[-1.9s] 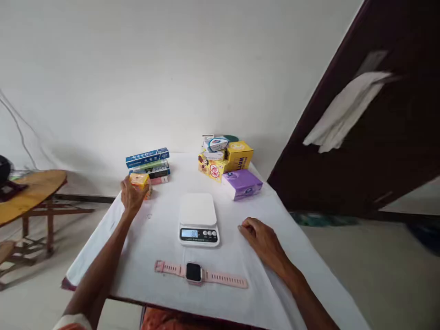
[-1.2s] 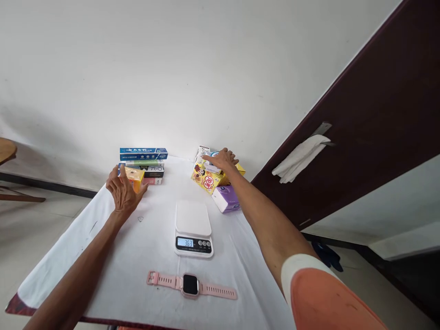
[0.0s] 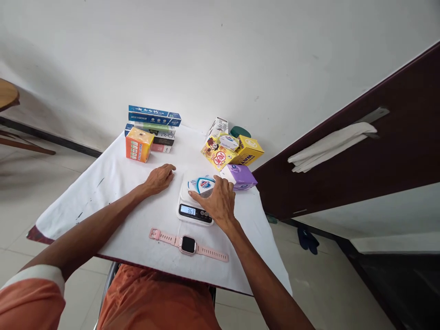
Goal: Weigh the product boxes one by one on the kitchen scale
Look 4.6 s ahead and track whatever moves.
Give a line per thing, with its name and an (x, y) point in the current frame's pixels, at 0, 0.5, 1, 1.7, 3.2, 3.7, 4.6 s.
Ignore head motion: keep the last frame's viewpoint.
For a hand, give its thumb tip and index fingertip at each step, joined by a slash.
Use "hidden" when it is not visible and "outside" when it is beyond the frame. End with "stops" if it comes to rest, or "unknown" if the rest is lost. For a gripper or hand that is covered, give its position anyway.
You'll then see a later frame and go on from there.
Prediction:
white and blue soap box: (201, 186) (201, 189) (199, 191) (169, 147) (156, 147) stops
white and yellow soap box: (229, 142) (229, 142) (229, 142) (229, 142) (229, 142) (222, 140) (196, 184)
left hand: (170, 175)/(175, 171) (170, 174)/(175, 172) (170, 177)/(176, 173) (162, 174)/(163, 178) (131, 153)/(128, 144) (145, 144)/(140, 143) (170, 177)/(170, 179)
right hand: (190, 191)/(210, 176) (222, 191)/(226, 183) (209, 199)/(194, 180) (166, 152)/(171, 144) (201, 144)/(202, 134) (213, 145)/(220, 135) (187, 193)/(189, 175)

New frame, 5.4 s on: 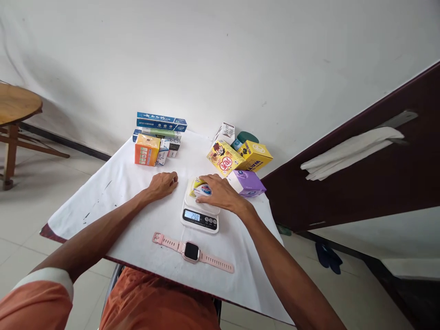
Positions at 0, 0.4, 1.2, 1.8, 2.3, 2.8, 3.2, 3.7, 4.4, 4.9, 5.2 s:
white and yellow soap box: (201, 189) (192, 150) (172, 153) stops
purple tissue pack: (247, 183) (247, 183) (247, 183) (242, 180) (216, 183) (209, 186) (210, 186) (207, 187) (181, 152) (165, 130) (165, 130)
right hand: (197, 199)/(196, 181) (186, 155)/(192, 144) (187, 159)/(195, 147) (233, 185)/(254, 173) (214, 195)/(220, 161) (211, 196)/(219, 163) (226, 182)/(234, 169) (203, 201)/(216, 165) unknown

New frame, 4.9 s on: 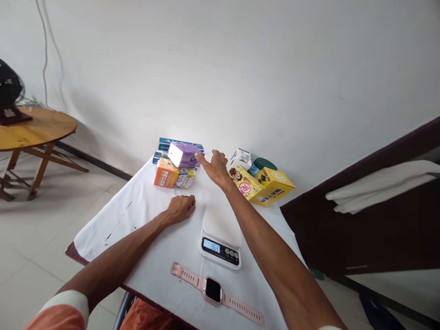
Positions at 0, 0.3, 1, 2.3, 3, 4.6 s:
yellow cartoon snack box: (245, 183) (245, 183) (239, 187) (234, 216) (169, 184) (172, 182)
yellow COME ON box: (274, 186) (274, 186) (274, 186) (274, 186) (274, 186) (283, 202)
right hand: (196, 155)/(210, 151) (256, 178)/(269, 171) (243, 184)/(246, 177) (244, 225)/(242, 208) (178, 187)/(176, 174) (286, 209)/(309, 199)

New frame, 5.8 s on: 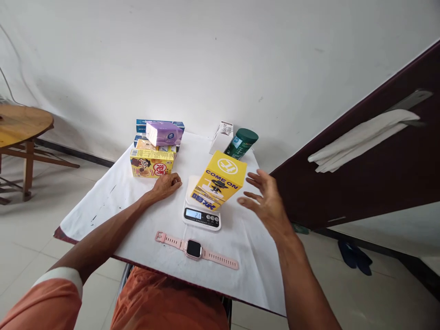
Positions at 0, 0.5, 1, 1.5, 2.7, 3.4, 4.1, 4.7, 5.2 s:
yellow COME ON box: (219, 182) (224, 164) (192, 145) stops
white Super Meal box: (222, 137) (222, 137) (222, 137) (222, 137) (247, 153) (220, 181) (219, 185) (151, 176) (148, 168)
left hand: (179, 185)/(178, 187) (179, 187)/(179, 188) (179, 187)/(179, 188) (179, 186)/(180, 188) (179, 186)/(179, 187) (177, 188)/(171, 193) (201, 183)/(201, 159) (141, 180)/(133, 157) (144, 177)/(128, 146)
right hand: (234, 198)/(253, 171) (219, 175)/(229, 157) (189, 156)/(199, 138) (208, 144)/(216, 138) (256, 162)/(270, 157) (235, 194)/(235, 173) (246, 184)/(242, 188) (237, 188)/(238, 189) (237, 189)/(238, 189)

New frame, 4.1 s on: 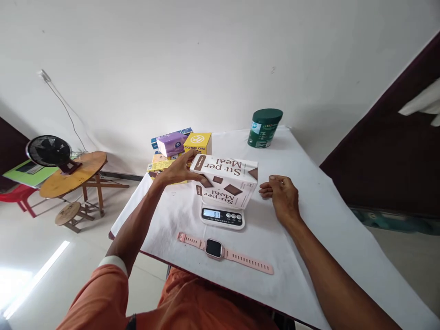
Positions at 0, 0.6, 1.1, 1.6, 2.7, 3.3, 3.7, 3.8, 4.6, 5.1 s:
white Super Meal box: (224, 181) (164, 183) (164, 177) stops
green lidded canister: (265, 128) (265, 128) (265, 128) (265, 128) (252, 129) (224, 173) (224, 174) (224, 174) (180, 185) (156, 197)
left hand: (206, 181)/(204, 159) (155, 187)/(147, 170) (157, 185)/(140, 163) (193, 194)/(198, 193) (197, 199)/(199, 198) (196, 200)/(198, 198) (202, 197)/(198, 183) (212, 195)/(200, 170) (194, 201)/(167, 175) (168, 206)/(147, 193)
right hand: (268, 173)/(269, 179) (258, 180)/(263, 181) (259, 181)/(263, 181) (255, 147)/(278, 140) (239, 141)/(247, 128) (213, 184)/(226, 158) (248, 176)/(245, 164) (270, 174)/(258, 174) (258, 181)/(257, 188) (256, 182)/(257, 187)

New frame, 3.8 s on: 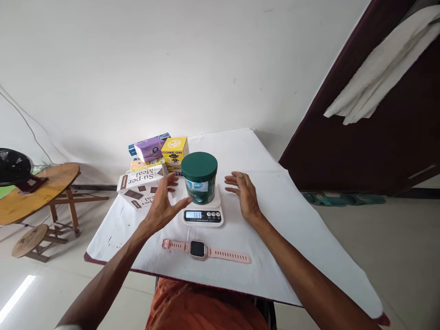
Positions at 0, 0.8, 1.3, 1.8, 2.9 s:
green lidded canister: (199, 177) (160, 192) (137, 208) stops
left hand: (191, 199)/(178, 175) (174, 207)/(145, 184) (149, 215)/(126, 205) (148, 233)/(116, 222) (181, 212)/(176, 196)
right hand: (238, 173)/(229, 174) (230, 180)/(231, 187) (229, 182)/(230, 186) (224, 175)/(231, 179) unknown

